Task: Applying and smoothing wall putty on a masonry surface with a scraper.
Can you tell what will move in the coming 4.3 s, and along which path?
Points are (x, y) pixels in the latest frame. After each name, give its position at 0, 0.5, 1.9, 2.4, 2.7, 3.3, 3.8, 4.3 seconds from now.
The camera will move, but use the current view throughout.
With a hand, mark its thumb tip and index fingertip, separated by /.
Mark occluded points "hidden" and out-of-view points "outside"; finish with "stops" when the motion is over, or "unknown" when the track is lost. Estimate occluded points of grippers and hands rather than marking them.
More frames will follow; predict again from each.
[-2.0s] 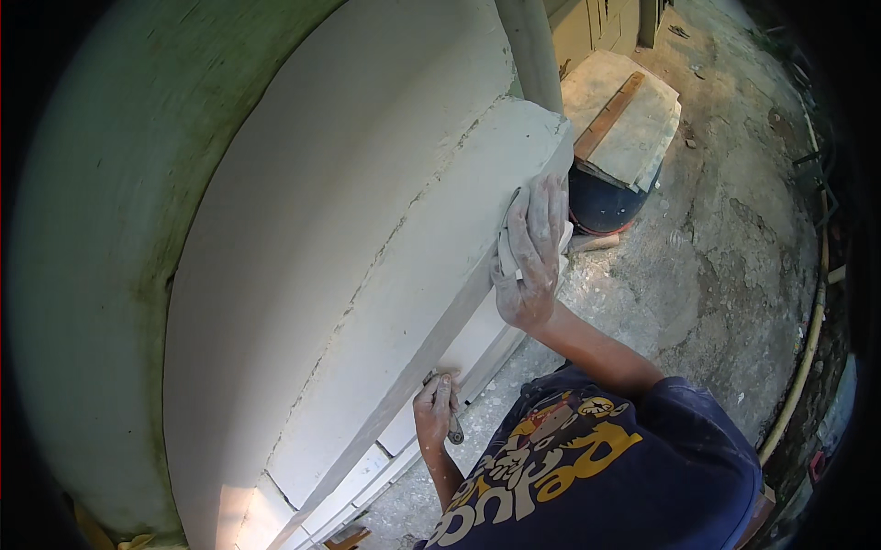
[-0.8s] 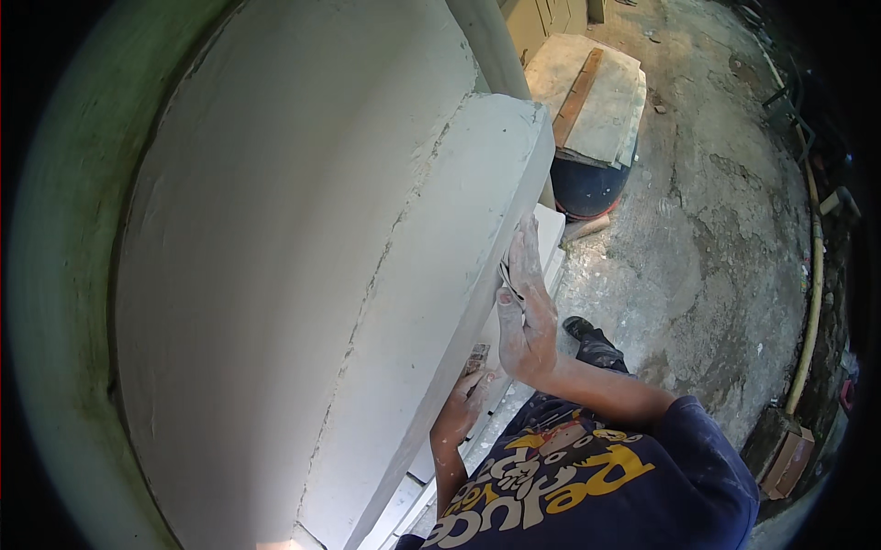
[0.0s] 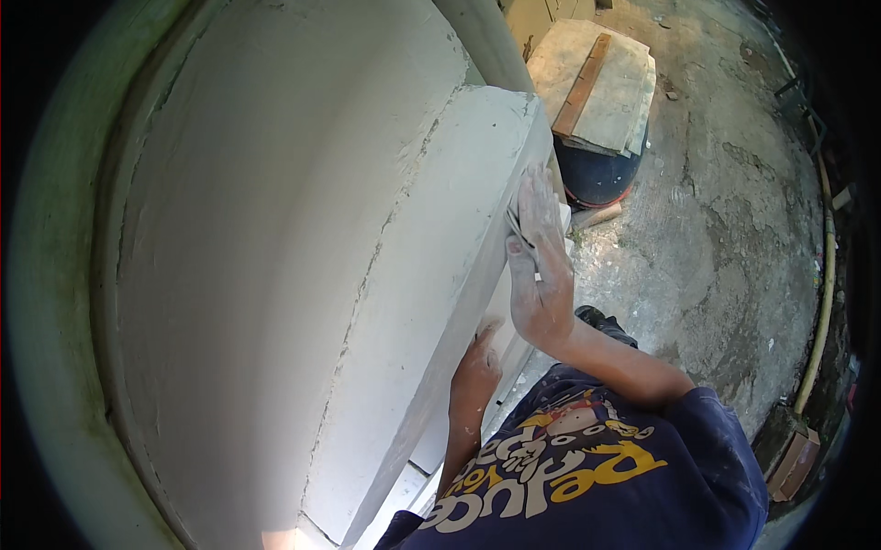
metal putty scraper: (489, 331) (488, 314) (487, 314) (486, 315) (485, 316) (479, 319) (481, 321) (473, 323)
folded grey sandpaper: (519, 224) (541, 127) (538, 146) (483, 299) (516, 245) (527, 207) (517, 247) (529, 205)
left hand: (490, 350)/(494, 322) (494, 346)/(493, 316) (495, 341)/(490, 315) (490, 340)/(486, 316) (494, 339)/(491, 315) (477, 362)/(470, 339) stops
right hand: (519, 232)/(524, 181) (535, 161)/(533, 121) (523, 198)/(517, 143) (491, 288)/(473, 240) (510, 254)/(502, 199) (514, 241)/(509, 185) (515, 241)/(512, 201) (526, 236)/(510, 181)

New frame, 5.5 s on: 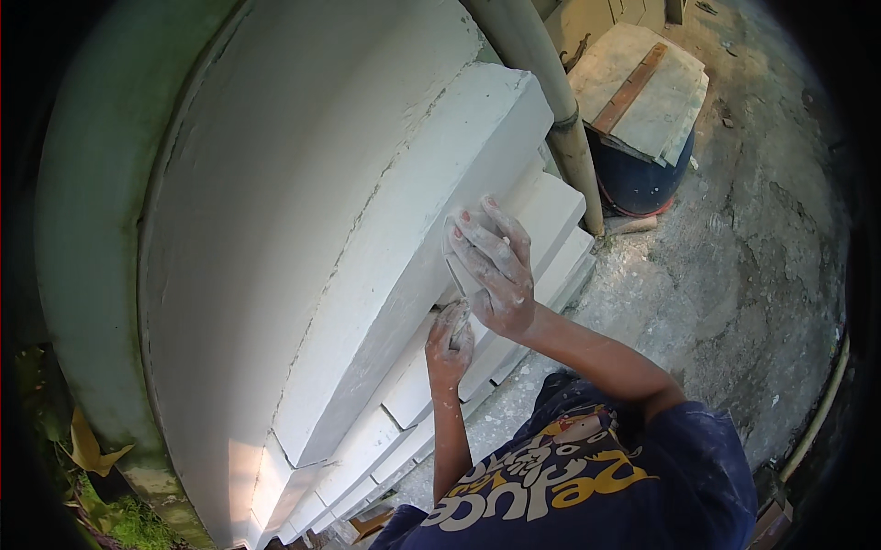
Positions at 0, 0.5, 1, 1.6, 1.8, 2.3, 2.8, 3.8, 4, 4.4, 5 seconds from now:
metal putty scraper: (461, 316) (469, 300) (452, 340) (472, 295) (472, 295) (477, 291) (468, 297) (462, 307) (464, 307) (463, 305) (515, 334)
folded grey sandpaper: (460, 272) (518, 148) (441, 244) (529, 126) (535, 149) (556, 99) (565, 145) (561, 128) (559, 126) (553, 124) (595, 261)
left hand: (466, 327)/(461, 309) (465, 327)/(461, 309) (464, 332)/(458, 314) (467, 326)/(462, 308) (466, 326)/(461, 307) (468, 323)/(464, 305) (462, 325)/(451, 303) (461, 330)/(448, 308) (461, 329)/(448, 307) (460, 330)/(447, 308) (549, 335)/(537, 325)
right hand: (482, 242)/(463, 202) (491, 182)/(506, 126) (452, 252)/(447, 196) (511, 152)/(517, 96) (525, 143)/(532, 92) (539, 107)/(542, 73) (555, 142)/(539, 98) (547, 140)/(518, 103) (550, 138)/(518, 103) (546, 135)/(512, 105) (598, 270)/(588, 250)

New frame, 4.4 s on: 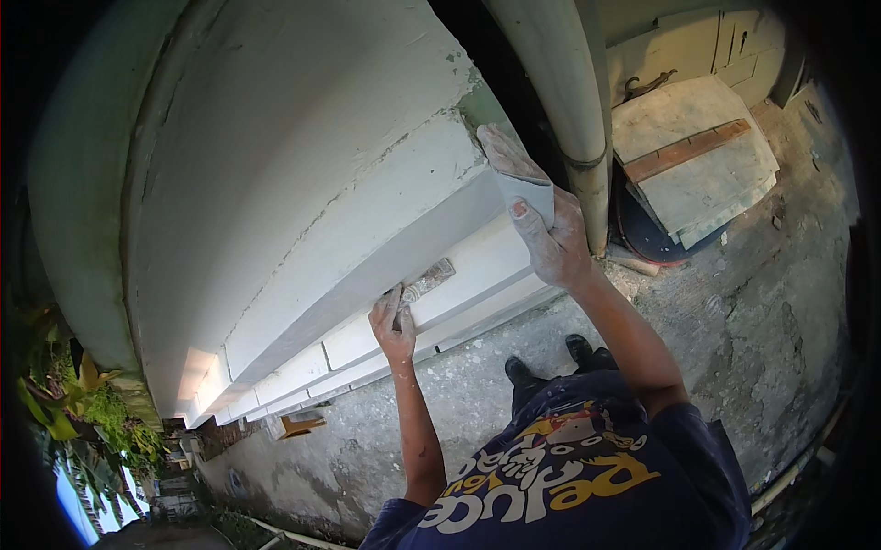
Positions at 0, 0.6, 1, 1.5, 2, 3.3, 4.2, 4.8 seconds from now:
metal putty scraper: (416, 289) (440, 341) (485, 337) (541, 321) (557, 237) (522, 217) (495, 198) (490, 195)
folded grey sandpaper: (527, 197) (539, 314) (517, 340) (542, 378) (587, 355) (580, 337) (458, 295) (457, 284)
left hand: (405, 310)/(400, 287) (469, 355)/(463, 341) (499, 354)/(502, 340) (546, 348)/(546, 344) (586, 327)/(573, 296) (611, 316)/(587, 300) (467, 243)/(404, 221) (471, 240)/(401, 226)
right hand: (513, 205)/(491, 159) (535, 324)/(540, 297) (517, 355)/(512, 320) (556, 339)/(553, 307) (559, 248)/(531, 213) (536, 239)/(500, 187) (527, 229)/(490, 184) (537, 231)/(494, 180)

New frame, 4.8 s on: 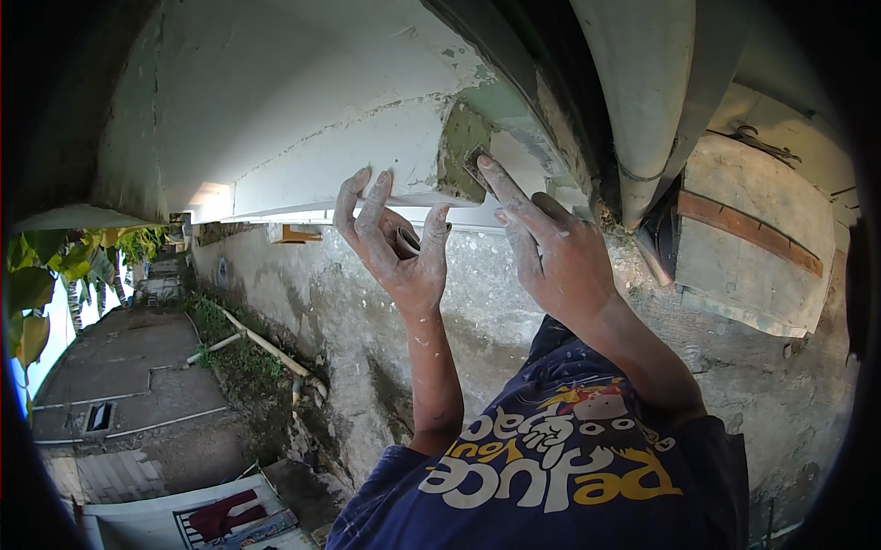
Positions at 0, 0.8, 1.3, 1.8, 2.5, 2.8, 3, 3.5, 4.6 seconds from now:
metal putty scraper: (483, 173) (488, 163) (503, 216) (503, 202) (494, 197) (496, 201) (490, 185) (486, 162) (481, 148)
right hand: (511, 226)/(491, 164) (507, 243)/(488, 171) (523, 271)/(485, 214) (509, 259)/(474, 191) (498, 253)/(469, 182) (498, 252)/(469, 182) (496, 244)/(473, 169) (500, 243)/(476, 167) (495, 218)/(477, 140)

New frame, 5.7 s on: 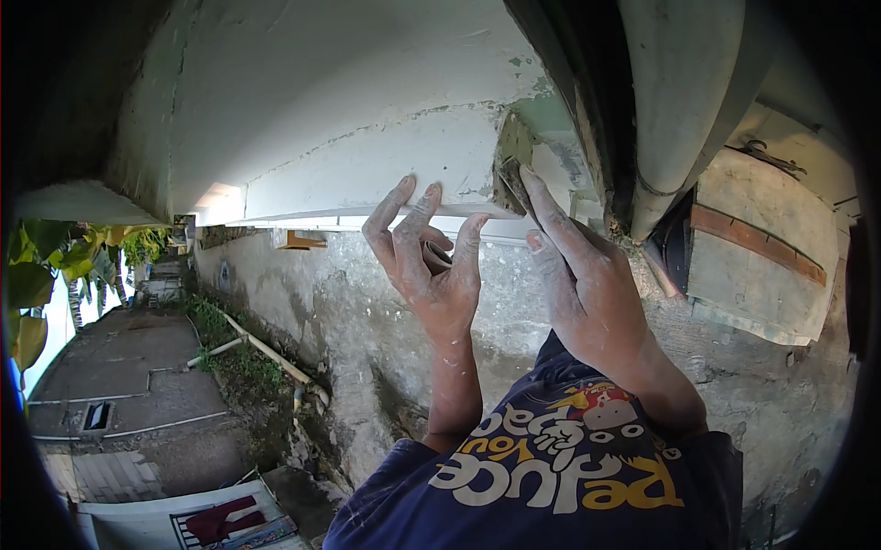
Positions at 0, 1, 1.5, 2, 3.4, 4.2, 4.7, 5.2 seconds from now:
metal putty scraper: (522, 194) (531, 157) (591, 116) (580, 105) (546, 53) (554, 58) outside outside
left hand: (481, 216)/(432, 188) (472, 229)/(455, 190) (473, 225)/(456, 187) (464, 216)/(450, 191) (463, 215)/(437, 193) (482, 210)/(440, 189) stops
right hand: (537, 244)/(524, 170) (540, 206)/(547, 142) (585, 152)/(598, 101) (583, 132)/(574, 74) (570, 110)/(541, 57) (571, 108)/(540, 55) (545, 46)/outside (525, 13)/outside

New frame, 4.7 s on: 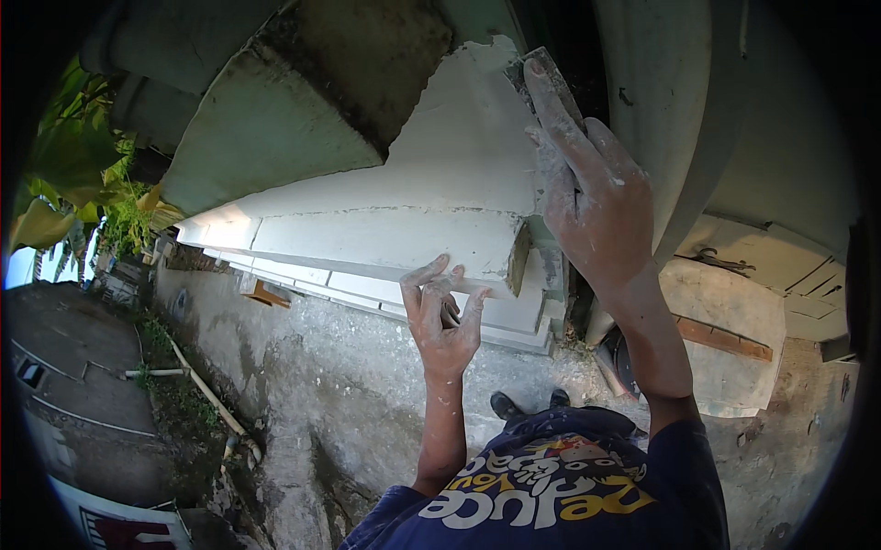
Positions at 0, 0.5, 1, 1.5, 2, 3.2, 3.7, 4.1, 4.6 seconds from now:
metal putty scraper: (559, 99) (558, 89) (576, 225) (599, 282) (532, 346) (458, 361) (476, 359) (455, 360) (389, 368)
folded grey sandpaper: (450, 316) (451, 315) (457, 312) (459, 317) (430, 339) (449, 343) (458, 360) (440, 360) (375, 359)
left hand: (483, 290)/(457, 268) (485, 290)/(460, 269) (490, 289)/(464, 266) (488, 294)/(472, 266) (469, 332)/(463, 297) (456, 339)/(451, 342) (471, 326)/(474, 331) (452, 327)/(455, 331) (390, 325)/(393, 333)
right hand: (561, 182)/(541, 130) (557, 159)/(537, 111) (566, 247)/(562, 218) (593, 297)/(604, 264) (529, 338)/(566, 298) (461, 333)/(466, 334) (490, 344)/(508, 305) (456, 294)/(461, 252) (342, 297)/(326, 270)

